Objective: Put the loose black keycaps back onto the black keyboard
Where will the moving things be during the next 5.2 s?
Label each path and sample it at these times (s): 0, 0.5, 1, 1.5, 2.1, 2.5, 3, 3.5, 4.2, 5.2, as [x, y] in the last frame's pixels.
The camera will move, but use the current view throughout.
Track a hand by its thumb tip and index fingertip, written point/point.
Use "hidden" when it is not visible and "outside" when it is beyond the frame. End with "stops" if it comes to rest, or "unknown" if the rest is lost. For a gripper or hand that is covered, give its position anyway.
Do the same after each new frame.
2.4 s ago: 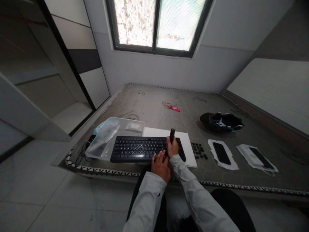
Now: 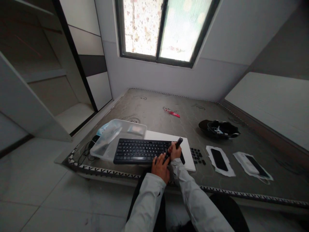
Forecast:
black handheld prying tool: [178, 143] [182, 142] [175, 151] [208, 152] [192, 149] [191, 150] [195, 148] [206, 147] [198, 162] [194, 162]
small black keycap: hidden hidden [169, 154] [202, 152] hidden hidden hidden hidden hidden hidden
left hand: [167, 170]/[170, 158] [168, 170]/[171, 158] [167, 169]/[171, 157] [167, 167]/[171, 156] [167, 163]/[172, 155] stops

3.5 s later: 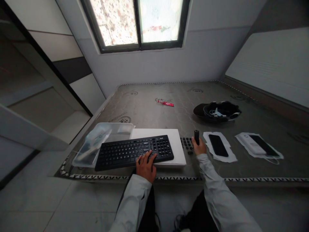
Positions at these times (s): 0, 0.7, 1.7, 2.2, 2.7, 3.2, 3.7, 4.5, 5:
black handheld prying tool: [197, 137] [189, 154] [184, 155] [197, 149] [204, 150] [215, 151] [167, 147] [162, 145] [158, 145]
right hand: [193, 138]/[193, 140] [184, 154]/[185, 155] [181, 158]/[181, 157] [192, 148]/[191, 152] unknown

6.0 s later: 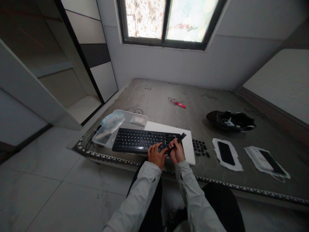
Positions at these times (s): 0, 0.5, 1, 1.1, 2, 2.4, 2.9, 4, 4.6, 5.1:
black handheld prying tool: [179, 140] [178, 139] [172, 148] [172, 149] [187, 142] [174, 150] [197, 142] [196, 145] stops
small black keycap: hidden hidden hidden hidden hidden [167, 152] [189, 143] hidden hidden hidden
right hand: [177, 139]/[176, 143] [174, 138]/[173, 141] [167, 143]/[168, 146] [167, 144]/[168, 147] [183, 138]/[181, 143] [170, 150]/[171, 149] [190, 145]/[191, 145] [195, 151]/[195, 150] stops

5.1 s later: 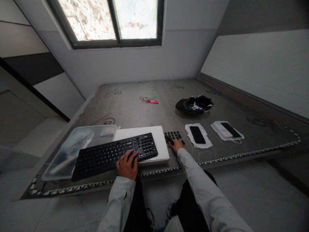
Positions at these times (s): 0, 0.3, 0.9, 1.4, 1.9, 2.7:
black handheld prying tool: [170, 140] [170, 140] [170, 141] [170, 143] [177, 136] [155, 143]
right hand: [171, 146]/[170, 144] [170, 145]/[170, 143] [171, 148]/[169, 144] [171, 148]/[169, 144] [174, 137]/[174, 138] [149, 144]/[150, 149]

